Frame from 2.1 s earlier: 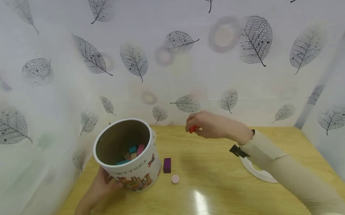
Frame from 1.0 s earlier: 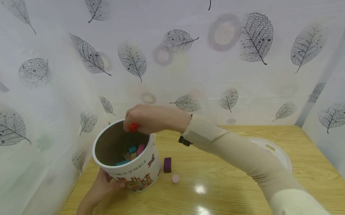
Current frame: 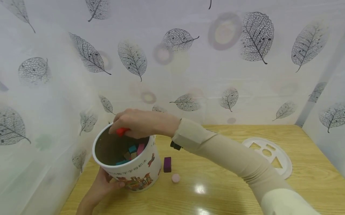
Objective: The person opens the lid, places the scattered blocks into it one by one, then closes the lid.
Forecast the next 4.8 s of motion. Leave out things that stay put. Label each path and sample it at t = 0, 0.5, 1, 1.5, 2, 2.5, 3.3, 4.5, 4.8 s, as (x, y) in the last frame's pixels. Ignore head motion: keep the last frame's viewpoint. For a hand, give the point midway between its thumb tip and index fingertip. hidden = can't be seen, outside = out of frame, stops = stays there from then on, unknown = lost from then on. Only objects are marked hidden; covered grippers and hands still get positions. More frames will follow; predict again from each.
pale pink round block: (176, 178) (176, 178) (176, 178) hidden hidden hidden hidden (190, 149) (185, 134)
right hand: (118, 135) (142, 131) (179, 165) (177, 186) (182, 185) (184, 184) (183, 184) (189, 152) (183, 139)

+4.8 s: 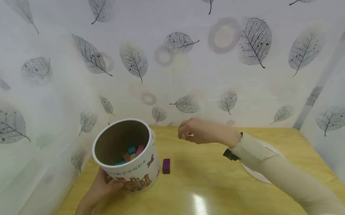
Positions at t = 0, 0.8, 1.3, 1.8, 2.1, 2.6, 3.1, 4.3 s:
pale pink round block: (184, 136) (133, 134) (127, 142) (136, 145) (141, 147) stops
purple rectangular block: (166, 166) (166, 166) (166, 166) (166, 166) (166, 166) (166, 166) (168, 166) (179, 171)
right hand: (182, 140) (129, 140) (123, 147) (124, 145) (137, 133) (168, 153) (168, 172) (178, 175)

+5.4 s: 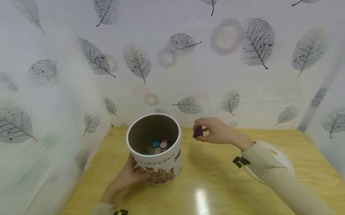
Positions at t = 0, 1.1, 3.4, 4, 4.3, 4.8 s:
purple rectangular block: (198, 132) (160, 128) hidden hidden hidden hidden
white lid with shape cutouts: (268, 162) (268, 162) (268, 162) (262, 163) (252, 150) (228, 112)
right hand: (194, 137) (155, 134) (283, 156) (276, 160) (272, 148) (250, 125)

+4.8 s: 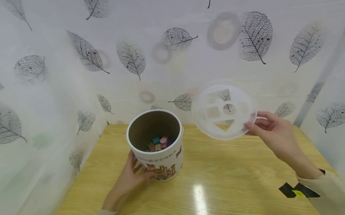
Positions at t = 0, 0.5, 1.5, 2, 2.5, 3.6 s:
white lid with shape cutouts: (225, 110) (174, 105) (155, 131) (156, 131) (155, 132) hidden
right hand: (247, 122) (199, 115) (180, 137) (169, 124) (168, 127) unknown

